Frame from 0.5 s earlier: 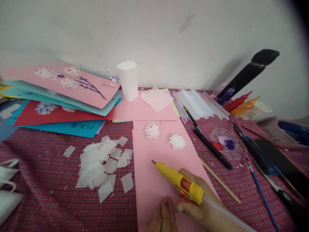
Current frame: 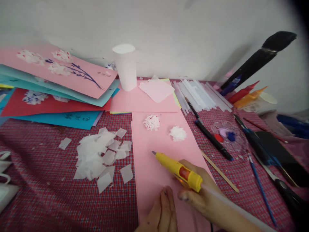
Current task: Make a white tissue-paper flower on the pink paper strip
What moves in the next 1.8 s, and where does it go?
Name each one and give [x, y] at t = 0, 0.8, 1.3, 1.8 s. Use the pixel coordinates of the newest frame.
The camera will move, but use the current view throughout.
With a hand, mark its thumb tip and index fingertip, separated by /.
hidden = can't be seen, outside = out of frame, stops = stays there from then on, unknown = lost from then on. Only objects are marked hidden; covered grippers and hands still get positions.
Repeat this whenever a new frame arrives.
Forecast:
yellow hot glue gun: [179, 171] [183, 170] [179, 168] [189, 167]
left hand: [171, 212]/[172, 196] [172, 225]/[174, 201] outside/[179, 230] unknown
right hand: [175, 190]/[179, 181] [176, 182]/[173, 167] [176, 178]/[175, 174] [181, 177]/[176, 167]

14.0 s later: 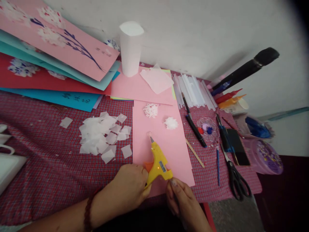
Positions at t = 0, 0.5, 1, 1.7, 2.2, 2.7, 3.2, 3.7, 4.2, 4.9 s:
yellow hot glue gun: [159, 163] [160, 164] [156, 155] [163, 161] [178, 160] [183, 145] [184, 148] [166, 155] [162, 151] [168, 162]
left hand: [148, 182]/[144, 182] [148, 181]/[144, 183] [150, 176]/[140, 184] [161, 188]/[153, 196] [179, 199]/[174, 191] [154, 173]/[156, 159] [154, 171]/[156, 160] [152, 177]/[155, 164] [151, 177]/[155, 164] [150, 174]/[155, 164]
right hand: [171, 179]/[169, 196] [171, 180]/[169, 198] [181, 179]/[174, 178] [176, 170]/[171, 174] [177, 169]/[169, 163] [182, 149]/[179, 153] [184, 155]/[180, 160] [176, 159]/[169, 150] [174, 154]/[165, 145] [182, 163]/[169, 155]

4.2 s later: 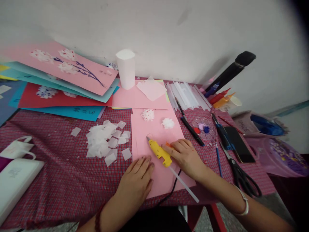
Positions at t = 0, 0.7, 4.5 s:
yellow hot glue gun: [160, 152] [167, 162] [5, 131]
left hand: [151, 177]/[154, 165] [149, 174]/[154, 165] [63, 133]/[66, 130]
right hand: [172, 154]/[162, 146] [180, 163]/[166, 155] [153, 165]/[149, 168]

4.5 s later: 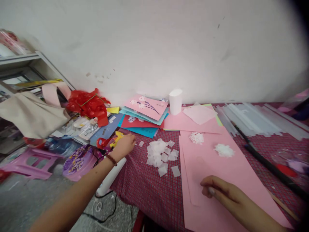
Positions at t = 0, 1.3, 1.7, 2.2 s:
small white tissue-paper square: [141, 144] hidden [187, 176] [201, 175]
left hand: [136, 142]/[137, 141] [143, 142]/[142, 145] [190, 180]/[183, 182] [207, 175]/[198, 175]
right hand: [206, 188]/[201, 193] [211, 190]/[204, 191] [207, 193]/[203, 185] [273, 217]/[261, 204]

